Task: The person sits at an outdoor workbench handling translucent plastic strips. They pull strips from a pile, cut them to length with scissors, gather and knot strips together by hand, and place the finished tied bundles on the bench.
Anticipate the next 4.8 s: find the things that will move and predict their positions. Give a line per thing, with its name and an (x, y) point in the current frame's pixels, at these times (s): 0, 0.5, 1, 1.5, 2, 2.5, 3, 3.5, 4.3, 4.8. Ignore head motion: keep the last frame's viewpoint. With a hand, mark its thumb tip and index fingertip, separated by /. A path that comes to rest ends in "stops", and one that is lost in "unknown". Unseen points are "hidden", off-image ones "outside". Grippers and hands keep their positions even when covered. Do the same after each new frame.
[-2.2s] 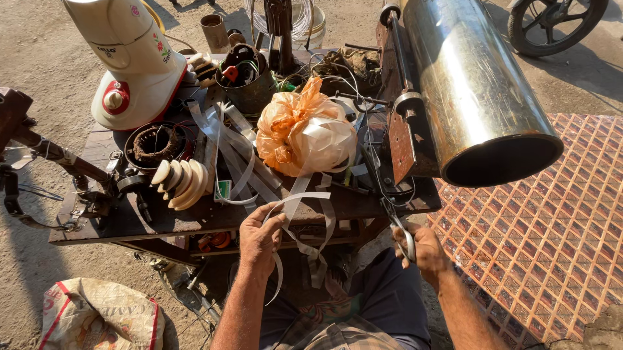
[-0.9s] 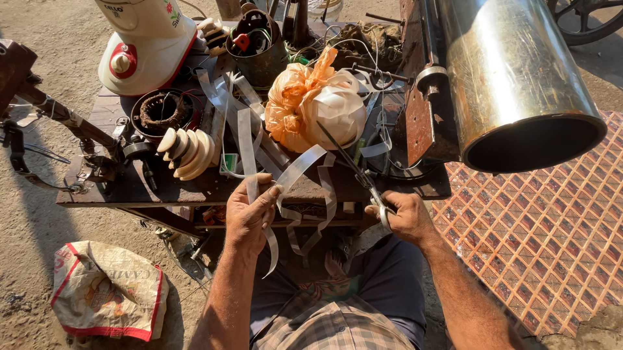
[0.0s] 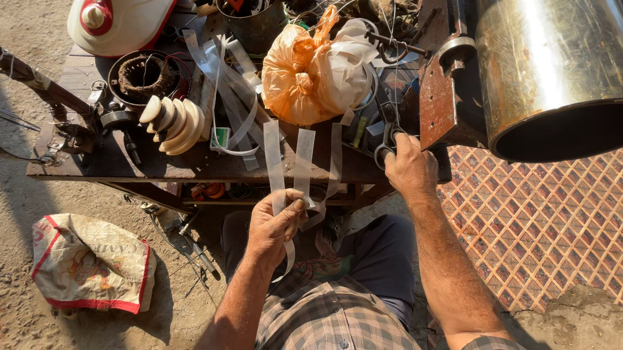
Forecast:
short translucent plastic strip: (278, 199) (311, 191) (310, 187) (320, 193) (323, 193) (322, 192) (279, 193) (205, 186) (218, 222) (253, 263)
long translucent plastic strip: (319, 209) (327, 194) (335, 164) (335, 166) (327, 181) (332, 172) (335, 181) (327, 190) (350, 185) (348, 181)
left hand: (298, 203)/(301, 197) (313, 206)/(314, 192) (307, 205)/(295, 183) (319, 213)/(314, 208) (322, 216)/(334, 208) (320, 209)/(334, 206) (254, 168)/(272, 163) (173, 165)/(189, 156) (146, 205)/(117, 207) (302, 246)/(304, 234)
right hand: (387, 150)/(396, 137) (324, 179)/(316, 182) (333, 180)/(315, 176) (326, 186)/(322, 167) (329, 185)/(331, 151) (327, 185)/(327, 159) (299, 212)/(294, 201) (304, 224)/(300, 226) (304, 228)/(303, 229) (306, 240)/(306, 234)

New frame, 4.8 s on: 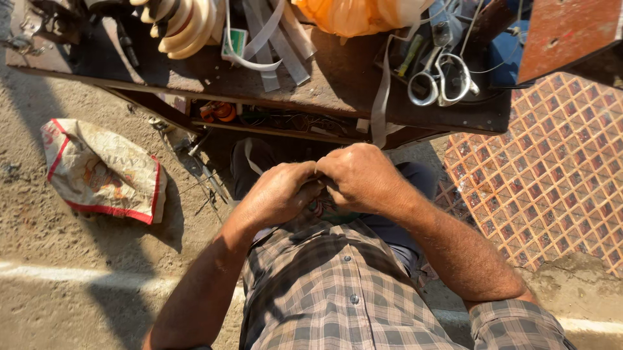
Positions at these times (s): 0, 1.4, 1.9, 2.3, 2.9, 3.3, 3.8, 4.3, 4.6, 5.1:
large metal scissors: (440, 52) (403, 204) (372, 210) (371, 210) (396, 183) (438, 89) (436, 66) (432, 75) stops
short translucent plastic strip: (265, 199) (286, 193) (276, 218) (276, 219) (269, 218) (289, 165) outside (225, 17) (293, 214) (305, 206)
short translucent plastic strip: hidden hidden hidden hidden (278, 227) (288, 175) outside (273, 24) stops
left hand: (319, 188)/(323, 176) (307, 144)/(315, 162) (313, 151)/(320, 170) (318, 154)/(323, 172) (306, 154)/(307, 161) (289, 113)/(293, 121) outside outside (314, 140)/(317, 150) (374, 153)/(372, 155)
right hand: (324, 183)/(325, 176) (427, 247)/(405, 242) (392, 252)/(388, 245) (383, 251)/(386, 244) (394, 223)/(397, 224) (425, 121)/(434, 132) (414, 105)/(432, 99) (409, 105)/(429, 97) (407, 135)/(415, 126) (363, 164)/(365, 149)

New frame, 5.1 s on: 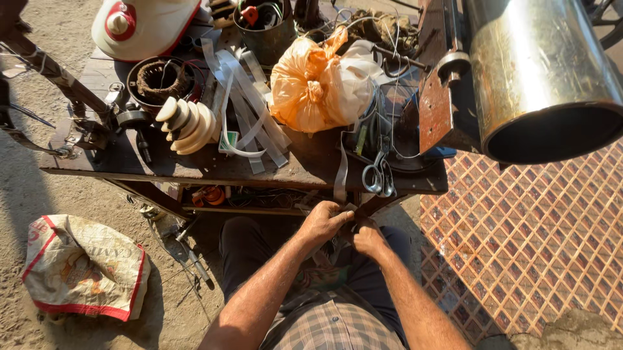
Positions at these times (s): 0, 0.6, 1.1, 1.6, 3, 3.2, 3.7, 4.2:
short translucent plastic strip: (290, 266) (303, 254) (306, 229) (306, 217) (297, 195) (299, 195) (302, 200) (298, 195)
long translucent plastic strip: (340, 190) (334, 156) (307, 199) (337, 172) (328, 196) stops
left hand: (349, 215)/(348, 218) (318, 236)/(321, 245) (288, 165)/(302, 170) (293, 165)/(303, 171) (274, 133)/(285, 135) (277, 135)/(287, 134) (275, 133)/(282, 131) (275, 137)/(282, 141)
right hand: (342, 227)/(343, 214) (333, 158)/(329, 165) (331, 192)/(314, 196) (339, 198)/(324, 202) (320, 223)/(314, 231) (317, 231)/(309, 228) (309, 232)/(308, 224) (307, 232)/(300, 235)

